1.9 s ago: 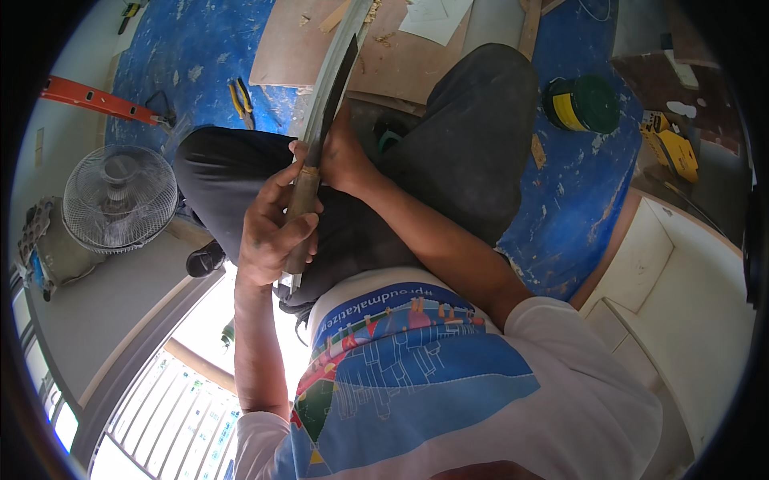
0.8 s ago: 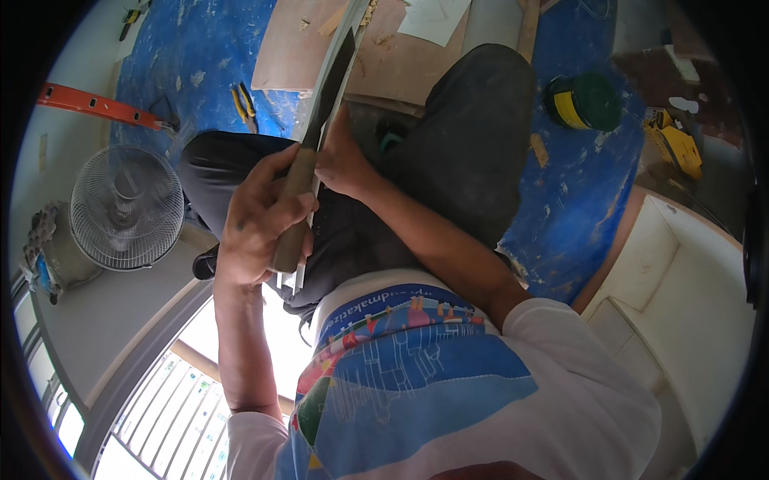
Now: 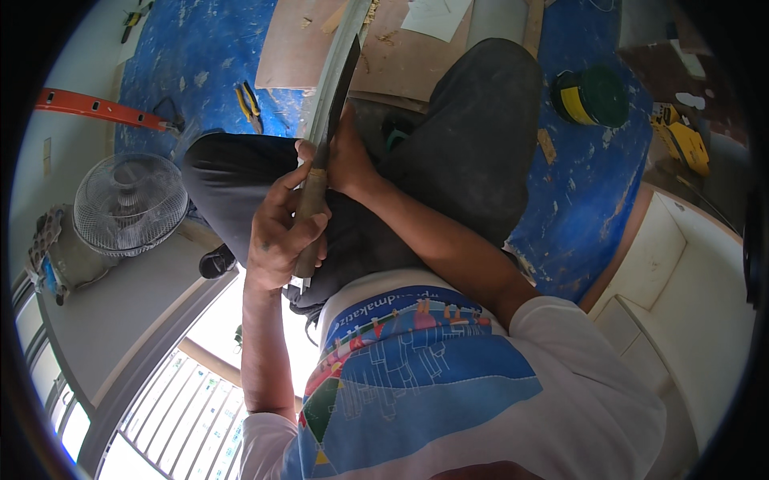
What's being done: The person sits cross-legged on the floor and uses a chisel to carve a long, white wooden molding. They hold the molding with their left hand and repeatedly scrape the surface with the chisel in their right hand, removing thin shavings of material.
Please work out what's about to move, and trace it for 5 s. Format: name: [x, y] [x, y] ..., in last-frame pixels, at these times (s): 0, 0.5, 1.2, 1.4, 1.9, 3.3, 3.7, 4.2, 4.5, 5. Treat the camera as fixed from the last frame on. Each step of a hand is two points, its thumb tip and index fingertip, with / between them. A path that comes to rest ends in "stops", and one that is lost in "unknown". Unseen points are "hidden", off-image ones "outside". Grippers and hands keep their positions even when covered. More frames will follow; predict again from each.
wide chisel with wooden handle: [320, 161] [317, 149] [313, 145] [314, 145] [324, 114] [333, 138] [339, 121] [315, 113] [283, 120] [292, 132]
long white molding strip: [330, 77] [327, 74] [327, 67] [325, 67] [328, 64] [331, 71] [334, 68] [339, 64] [341, 58] [339, 67]
left hand: [320, 219]/[309, 168] [321, 198]/[311, 154] [311, 202]/[303, 152] [312, 201]/[304, 153] [326, 168]/[314, 129] [332, 201]/[324, 150] [338, 180]/[328, 129] [324, 180]/[307, 126] [295, 194]/[277, 133] [308, 196]/[286, 146]
right hand: [297, 148]/[325, 103] [295, 142]/[328, 99] [300, 135]/[325, 99] [300, 136]/[325, 99] [292, 145]/[327, 99] [296, 140]/[311, 110] [302, 135]/[314, 100] [301, 129]/[322, 95] [317, 109]/[320, 93] [364, 53]/[352, 56]

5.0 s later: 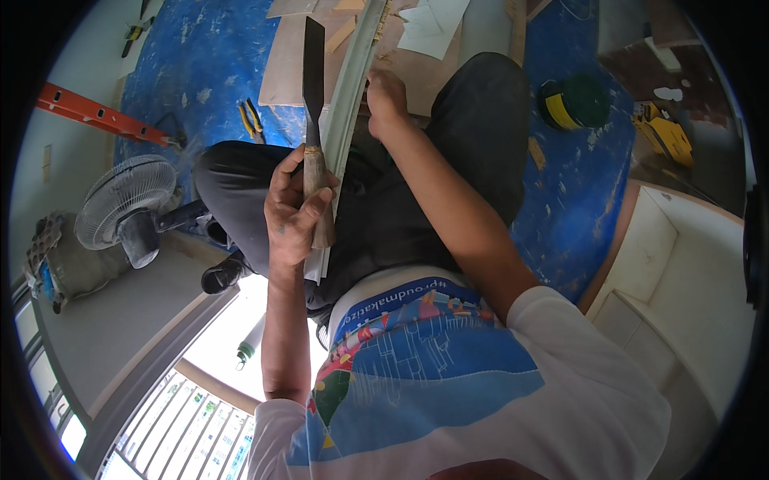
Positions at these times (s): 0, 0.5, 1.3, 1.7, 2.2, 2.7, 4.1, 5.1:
wide chisel with wooden handle: [312, 134] [309, 134] [291, 134] [316, 211] [320, 216] [328, 191] [331, 188] [336, 158]
long white molding strip: [351, 79] [348, 85] [348, 92] [334, 95] [329, 104] [328, 97] [329, 98] [331, 86]
left hand: [327, 193]/[305, 149] [323, 192]/[303, 148] [313, 196]/[288, 149] [312, 271]/[301, 220] [320, 278]/[308, 229] [333, 252]/[320, 200] [331, 249]/[325, 198] [336, 215]/[331, 164]
right hand: [370, 69]/[358, 72] [344, 119]/[342, 113] [324, 164]/[314, 147] [314, 203]/[299, 175] [308, 207]/[299, 179] [307, 205]/[298, 180] [310, 199]/[301, 183] [312, 201]/[300, 177]

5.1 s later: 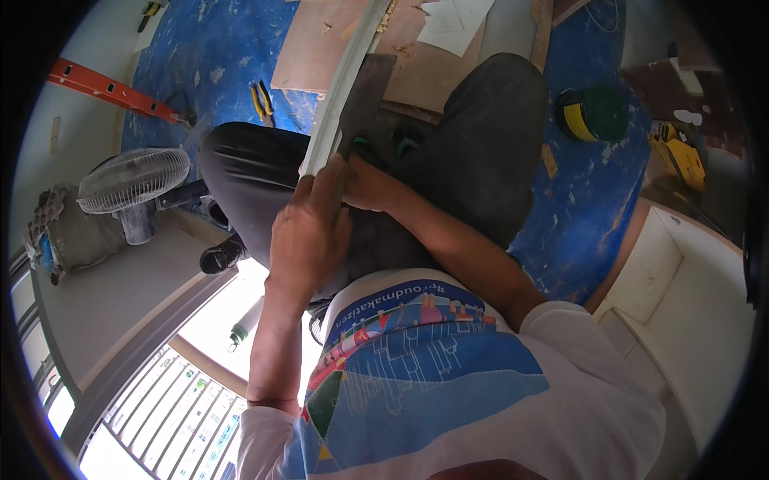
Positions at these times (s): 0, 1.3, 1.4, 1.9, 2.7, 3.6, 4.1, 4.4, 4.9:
wide chisel with wooden handle: [342, 150] [292, 141] [291, 139] [284, 139] [282, 143] [275, 138] [342, 150] [342, 140] [347, 143]
long white molding strip: [345, 74] [346, 89] [348, 90] [335, 96] [352, 60] [366, 56] [365, 63] [364, 58] [359, 65]
left hand: [337, 208]/[336, 156] [308, 199]/[292, 152] [308, 198]/[293, 151] [299, 192]/[287, 153] [297, 196]/[284, 156] [299, 214]/[279, 149] [333, 225]/[317, 172] [333, 215]/[319, 161] [340, 218]/[325, 166]
right hand: [315, 190]/[305, 165] [374, 54]/[367, 60] [376, 55]/[373, 58] unknown

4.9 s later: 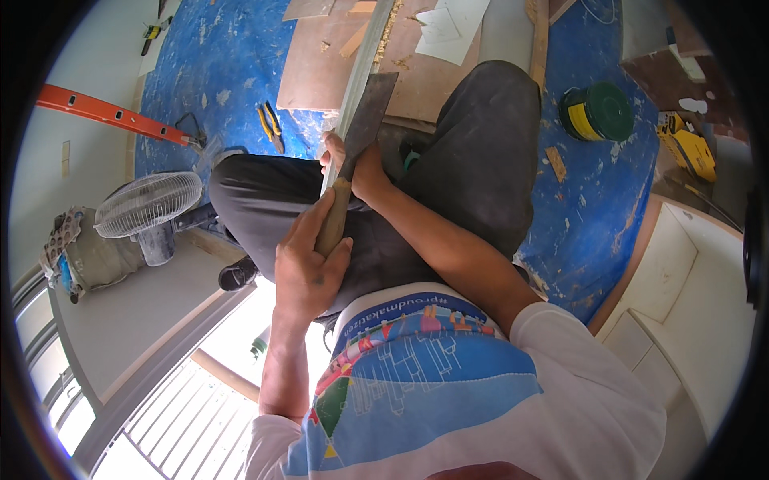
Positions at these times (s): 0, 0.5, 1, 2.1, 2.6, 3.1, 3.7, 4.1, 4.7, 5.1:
wide chisel with wooden handle: [346, 170] [357, 158] [362, 136] [363, 106] [362, 133] [372, 97] [349, 136] [363, 94] [338, 75] [332, 116]
long white molding strip: [356, 86] [357, 84] [363, 74] [363, 68] [370, 63] [367, 66] [357, 78] [360, 69] [360, 84] [361, 84]
left hand: [344, 243]/[327, 194] [355, 228]/[342, 180] [358, 206]/[347, 157] [352, 182]/[341, 135] [358, 192]/[344, 143] [370, 155]/[359, 118] [353, 206]/[337, 162] [362, 148]/[344, 127] [310, 104]/[332, 96] [328, 174]/[318, 148]
right hand: [323, 133]/[331, 133] [329, 136]/[338, 128] [334, 127]/[349, 115] [331, 128]/[341, 108] [336, 131]/[342, 116] [340, 123]/[345, 121] [325, 138]/[351, 101] [325, 132]/[348, 96] [325, 123]/[345, 95] [332, 126]/[350, 98]

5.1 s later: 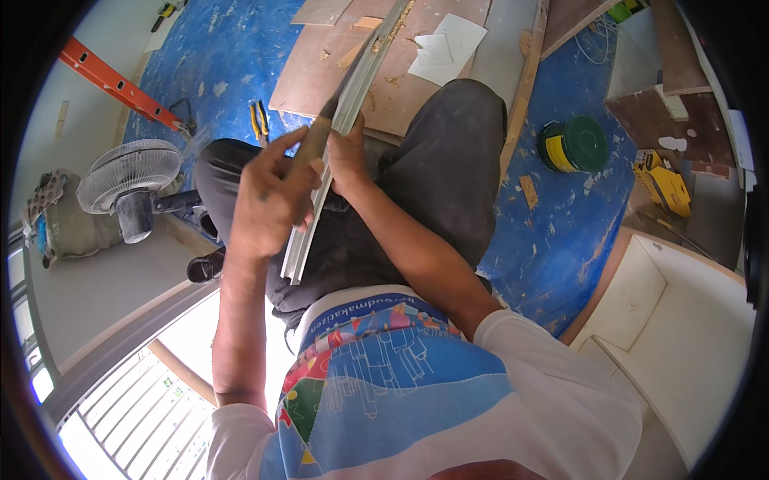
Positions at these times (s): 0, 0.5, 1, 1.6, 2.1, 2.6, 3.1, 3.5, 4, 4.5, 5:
wide chisel with wooden handle: [327, 113] [345, 148] [352, 131] [359, 113] [301, 112] [265, 128] [255, 168] [249, 175] [242, 178] [219, 176] [163, 231]
long white molding strip: [354, 94] [352, 96] [354, 90] [353, 86] [363, 85] [370, 82] [387, 53] [399, 56] [399, 56] [365, 81] [318, 107]
left hand: [315, 164]/[308, 141] [336, 204]/[326, 161] [346, 182]/[336, 143] [355, 162]/[341, 127] [305, 164]/[295, 143] [254, 180]/[275, 159] [235, 226]/[267, 189] [236, 229]/[263, 194] [235, 222]/[264, 191] [219, 230]/[244, 194] [179, 311]/[193, 243]
right hand: [322, 128]/[342, 105] [322, 127]/[332, 123] [324, 124]/[331, 125] [324, 126]/[326, 138] [339, 117]/[364, 104] [383, 52]/[398, 31] [387, 51]/[394, 45] [445, 31]/[443, 33] [457, 56]/[462, 65] [378, 80]/[346, 89] [321, 102]/[299, 119]

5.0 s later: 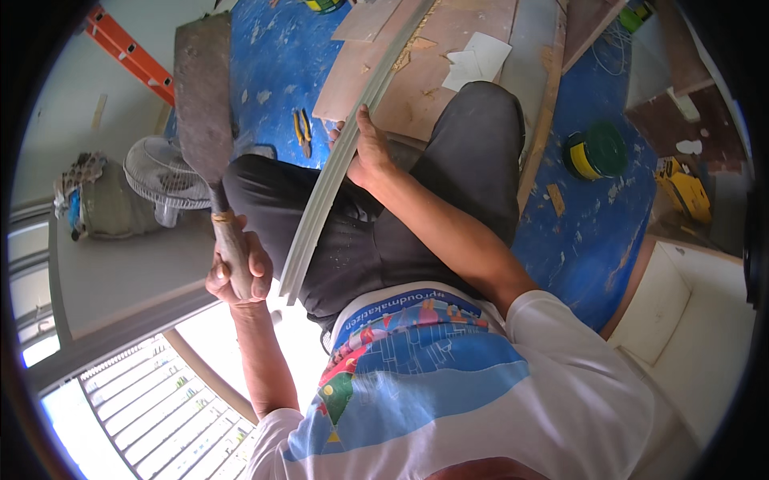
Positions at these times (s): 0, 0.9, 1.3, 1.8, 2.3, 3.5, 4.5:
wide chisel with wooden handle: [217, 194] [320, 171] [326, 175] [355, 178] [349, 180] [364, 173] [370, 146]
long white molding strip: [363, 108] [386, 91] [398, 88] [394, 113] [379, 124] [393, 115] [392, 102]
left hand: [220, 271]/[244, 210] [305, 235]/[315, 203] [312, 246]/[322, 209] [341, 244]/[333, 206] [339, 241]/[332, 205] [356, 225]/[348, 190] [363, 199]/[354, 166]
right hand: [365, 105]/[345, 119] [348, 141]/[347, 141] [368, 137]/[357, 130] [362, 150]/[369, 145] [346, 175]/[365, 156] [357, 187]/[374, 159] [353, 184]/[366, 157]

